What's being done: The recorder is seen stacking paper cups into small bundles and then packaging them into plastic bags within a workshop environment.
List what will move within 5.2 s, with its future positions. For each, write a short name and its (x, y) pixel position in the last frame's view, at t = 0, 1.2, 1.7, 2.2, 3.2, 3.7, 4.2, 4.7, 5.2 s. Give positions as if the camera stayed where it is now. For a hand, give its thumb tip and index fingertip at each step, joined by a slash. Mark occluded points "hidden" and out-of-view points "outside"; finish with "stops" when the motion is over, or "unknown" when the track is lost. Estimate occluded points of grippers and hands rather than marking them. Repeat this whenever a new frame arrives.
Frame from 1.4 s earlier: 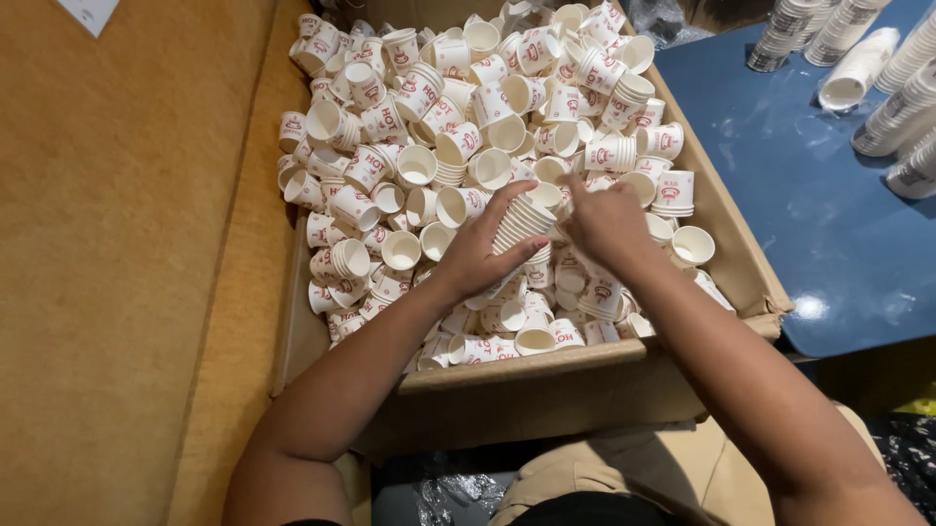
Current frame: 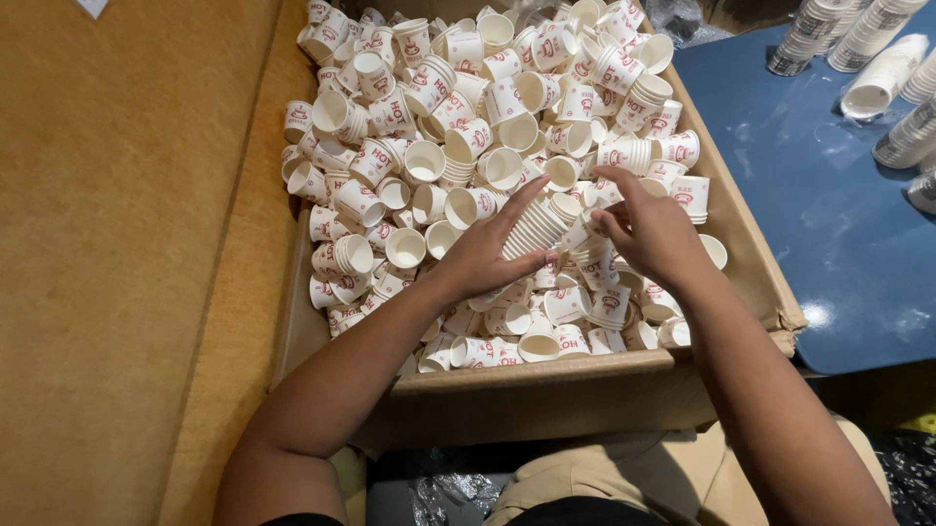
tall stack of paper cups: (535, 229) (541, 245) (538, 252) (563, 265) (555, 265) (560, 264) (562, 278) (566, 275) (557, 273)
left hand: (554, 260)/(545, 175) (567, 282)/(565, 189) (558, 271)/(565, 211) (572, 306)/(575, 208) (567, 295)/(578, 220) (573, 307)/(587, 231) (573, 321)/(584, 222) (572, 311)/(590, 234) (573, 300)/(580, 220)
right hand: (592, 220)/(605, 170) (595, 197)/(594, 170) (598, 263)/(590, 232) (600, 244)/(610, 195) (626, 297)/(636, 238) (612, 260)/(609, 211) (608, 257)/(619, 224) (607, 249)/(600, 236) (618, 235)/(645, 191)

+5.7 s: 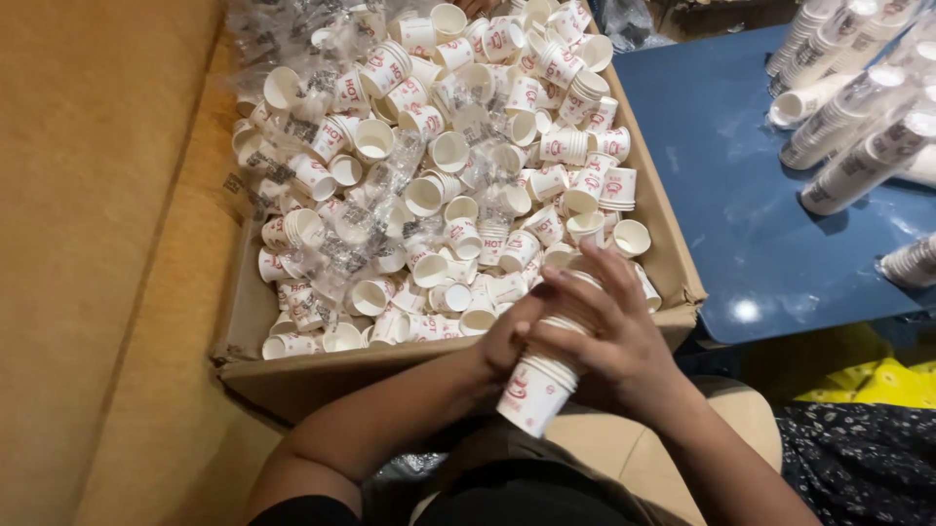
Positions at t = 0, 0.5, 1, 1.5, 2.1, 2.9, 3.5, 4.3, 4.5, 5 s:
tall stack of paper cups: (553, 351) (795, 236) (801, 215) (806, 194) (806, 194) (806, 194) (806, 194) (806, 194) (806, 194) (814, 197)
clear plastic sleeve: hidden hidden (385, 466) (485, 452) (778, 278) outside (760, 240) (878, 117) (867, 183) (837, 181)
left hand: (562, 315)/(598, 283) (540, 437)/(544, 425) (415, 522)/(378, 480) (469, 477)/(474, 461) (781, 282)/(805, 268) (773, 297)/(791, 292) (781, 247)/(794, 231) (776, 172)/(790, 149) (769, 188)/(779, 171) (744, 217)/(748, 214)
right hand: (546, 372)/(549, 324) (759, 237)/(803, 217) (679, 215)/(673, 223) (804, 285)/(820, 273) (849, 339)/(839, 324) (827, 325)/(821, 307) (888, 242)/(881, 218) (827, 196)/(834, 187) (795, 224)/(802, 216) (791, 235)/(793, 220)

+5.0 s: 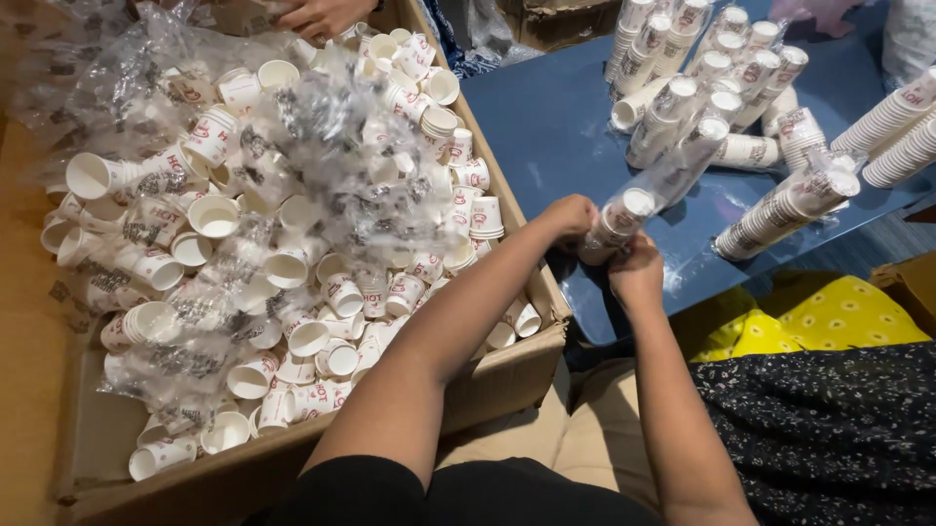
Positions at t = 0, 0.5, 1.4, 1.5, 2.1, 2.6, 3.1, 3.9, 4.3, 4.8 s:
tall stack of paper cups: (617, 225) (611, 223) (664, 283) (651, 298) (640, 302) (658, 254) (668, 228) (652, 209) (684, 210) (706, 209)
clear plastic sleeve: (651, 190) (624, 202) (687, 308) (663, 318) (636, 321) (678, 262) (674, 211) (646, 191) (684, 197) (705, 197)
left hand: (587, 230)/(591, 226) (609, 205)/(613, 194) (642, 209)/(645, 197) (646, 214)/(649, 200) (663, 224)/(650, 219) (623, 194)/(634, 217) (639, 206)/(663, 231) (663, 180)/(668, 185) (703, 224)/(705, 223) (712, 276)/(692, 241)
right hand: (622, 248)/(621, 234) (640, 232)/(639, 226) (685, 234)/(634, 228) (673, 240)/(625, 229) (641, 263)/(655, 211) (629, 278)/(682, 228) (626, 249)/(683, 221) (652, 258)/(702, 223) (703, 244)/(731, 228) (724, 254)/(722, 242)

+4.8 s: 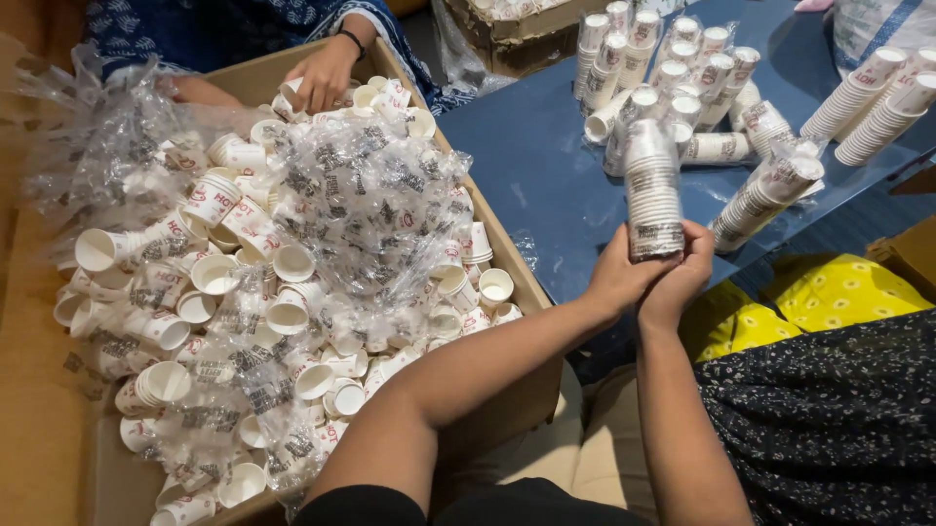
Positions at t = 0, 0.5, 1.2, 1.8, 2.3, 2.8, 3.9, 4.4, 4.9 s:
tall stack of paper cups: (652, 193) (700, 218) (679, 249) (580, 234) (580, 234) (580, 234) hidden hidden hidden
clear plastic sleeve: (651, 183) (715, 212) (686, 251) (576, 234) (576, 234) (576, 234) hidden hidden hidden
bunch of printed plastic sleeves: (373, 197) (373, 197) (373, 197) (373, 197) (217, 305) (162, 390) outside outside outside
left hand: (673, 257)/(651, 227) (632, 245)/(641, 236) (636, 247)/(616, 236) (372, 234)/(338, 106) (277, 244)/(288, 223) (285, 409)/(268, 336) outside outside (90, 471)/(72, 447)
right hand: (682, 235)/(679, 224) (644, 244)/(682, 200) (632, 254)/(671, 234) (502, 308)/(522, 258) (404, 289)/(397, 262) (325, 353)/(267, 293) outside outside (311, 345)/(311, 328)

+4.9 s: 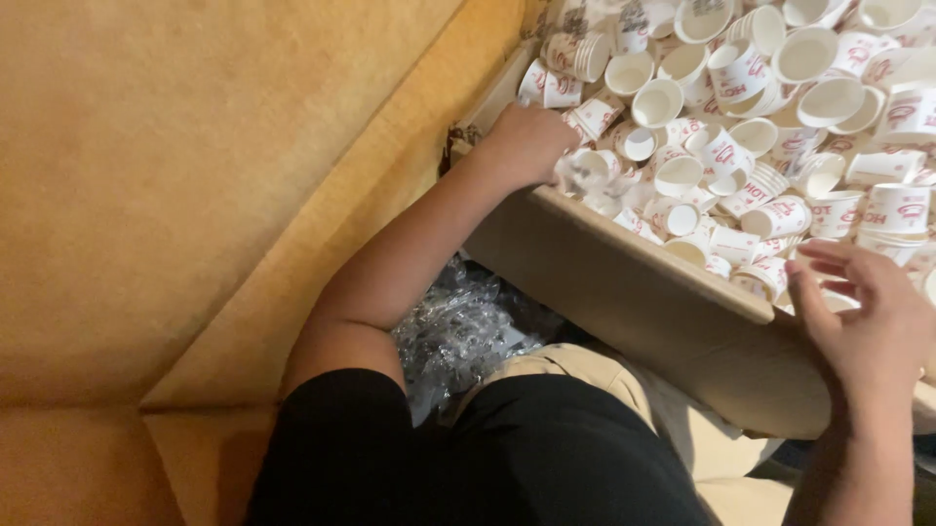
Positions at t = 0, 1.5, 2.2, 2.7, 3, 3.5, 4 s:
bunch of printed plastic sleeves: hidden (751, 187) (642, 110) (499, 95) (457, 135) (393, 197) (381, 231)
left hand: (563, 161)/(573, 137) (540, 347)/(545, 339) (610, 135)/(626, 124) (470, 104)/(491, 69) (417, 134)/(425, 127) (364, 220)/(370, 217) (379, 261)/(394, 251)
right hand: (799, 260)/(816, 249) (804, 250)/outside (725, 222)/(759, 191) (559, 185)/(560, 91) (528, 178)/(523, 161) (458, 364)/(428, 346) (525, 312)/(532, 214)

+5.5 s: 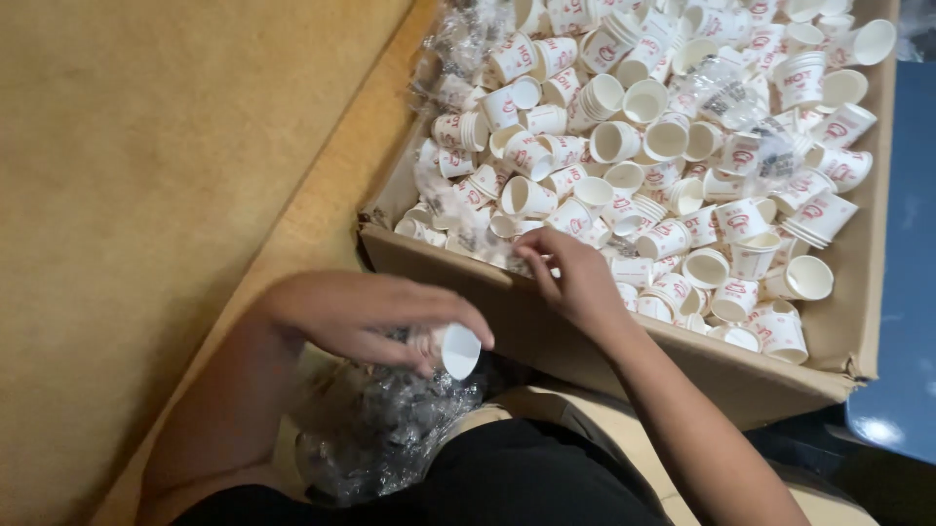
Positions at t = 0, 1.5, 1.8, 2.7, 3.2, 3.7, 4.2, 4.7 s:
short stack of paper cups: (448, 351) (645, 234) (638, 216) (646, 213) (639, 195) (646, 223) (658, 188) (662, 225)
white paper cup with red print: hidden hidden hidden (727, 257) (654, 193) hidden hidden hidden
left hand: (436, 370)/(493, 332) (647, 268)/(693, 195) (661, 253)/(675, 215) (652, 247)/(685, 186) (665, 231)/(665, 187) (665, 257)/(703, 189) (678, 225)/(698, 166) (667, 261)/(699, 208)
right hand: (519, 258)/(519, 247) (636, 262)/(645, 258) (684, 249)/(698, 227) (743, 247)/(749, 237) (675, 235)/(689, 223) (651, 240)/(649, 255) (702, 241)/(709, 231) (699, 238)/(711, 225)

